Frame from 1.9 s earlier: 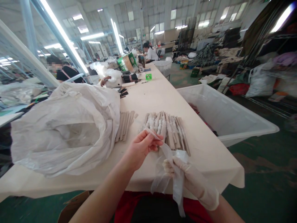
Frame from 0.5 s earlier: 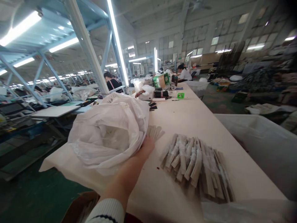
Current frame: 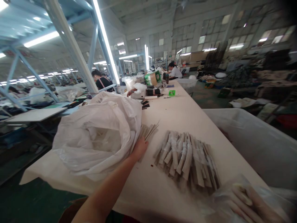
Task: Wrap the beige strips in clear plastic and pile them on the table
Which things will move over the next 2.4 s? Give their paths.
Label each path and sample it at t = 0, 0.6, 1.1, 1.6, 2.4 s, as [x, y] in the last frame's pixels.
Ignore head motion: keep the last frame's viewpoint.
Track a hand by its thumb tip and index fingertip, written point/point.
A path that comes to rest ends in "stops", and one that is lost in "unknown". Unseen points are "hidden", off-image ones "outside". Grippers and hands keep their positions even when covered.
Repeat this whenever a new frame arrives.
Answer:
bunch of clear plastic strips: hidden [236, 200] [234, 200] [231, 200] [244, 211]
small bundle of beige strips: [143, 138] [194, 179] [196, 178] [190, 175] [205, 192]
left hand: [149, 142]/[148, 143] [190, 201]/[181, 207] [200, 197]/[192, 199] [188, 196]/[180, 198] [192, 204]/[187, 208]

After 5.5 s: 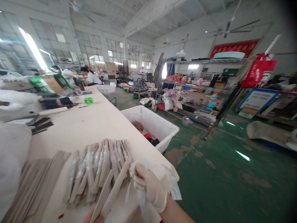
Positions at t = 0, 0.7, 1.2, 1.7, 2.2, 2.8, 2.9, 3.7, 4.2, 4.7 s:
bunch of clear plastic strips: [144, 178] [149, 184] [144, 204] [147, 189] [141, 189] [140, 178] [135, 184] [125, 195] [119, 203] [119, 203]
small bundle of beige strips: hidden [106, 187] [127, 187] [116, 196] [106, 222] outside outside [96, 217] [93, 209] [53, 181]
right hand: [137, 163]/[134, 174] [139, 169]/[137, 181] [127, 191]/[127, 202] [133, 178]/[133, 181] [136, 169]/[139, 177] [131, 185]/[132, 181] [120, 199]/[121, 190] [118, 186]/[117, 192] [115, 189]/[110, 194] [120, 175]/[115, 173]

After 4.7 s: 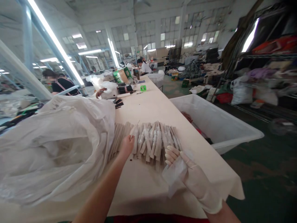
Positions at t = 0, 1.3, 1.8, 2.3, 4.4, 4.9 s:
bunch of clear plastic strips: [176, 172] [185, 161] [174, 170] [179, 172] [170, 172] [174, 172]
small bundle of beige strips: hidden [155, 170] [171, 159] [167, 165] hidden hidden
left hand: [138, 136]/[137, 141] [152, 175]/[150, 176] [153, 172]/[154, 166] [156, 175]/[153, 182] [180, 181]/[171, 184] [181, 182]/[173, 185]
right hand: [178, 151]/[172, 148] [174, 158]/[173, 159] [164, 167]/[163, 166] [173, 158]/[165, 159] unknown

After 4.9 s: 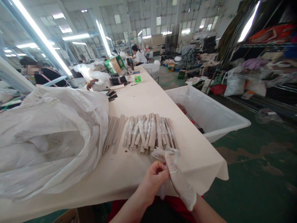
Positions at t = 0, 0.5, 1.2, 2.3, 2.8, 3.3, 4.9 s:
bunch of clear plastic strips: [165, 161] [163, 163] [159, 166] [180, 157] [189, 157] [199, 157] [186, 157]
small bundle of beige strips: hidden hidden hidden hidden hidden [140, 137] [159, 161]
left hand: [172, 170]/[164, 173] [168, 170]/[162, 175] [154, 159]/[154, 160] [126, 133]/[127, 134] unknown

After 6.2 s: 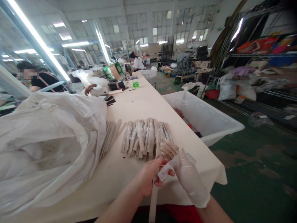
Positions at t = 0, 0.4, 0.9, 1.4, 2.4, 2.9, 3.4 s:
bunch of clear plastic strips: [172, 167] [174, 173] [173, 165] [180, 158] [184, 162] [178, 162] [172, 162]
small bundle of beige strips: [156, 177] [157, 178] [163, 155] [161, 166] [168, 162] [170, 159] [172, 157]
left hand: [164, 157]/[170, 165] [171, 172]/[169, 174] [163, 163]/[162, 167] [153, 172]/[154, 173] unknown
right hand: [181, 147]/[167, 142] [184, 152]/[170, 145] [169, 164]/[162, 168] [178, 150]/[177, 155] [171, 156]/[170, 160] unknown

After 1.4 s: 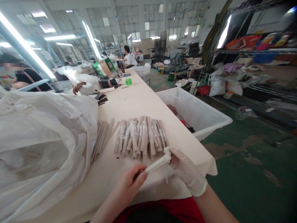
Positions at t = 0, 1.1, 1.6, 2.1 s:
bunch of clear plastic strips: [173, 156] [177, 159] [171, 160] [165, 160]
small bundle of beige strips: [154, 165] [161, 160] [163, 158] [165, 155]
right hand: [171, 148]/[170, 153] [164, 155]/[163, 159] unknown

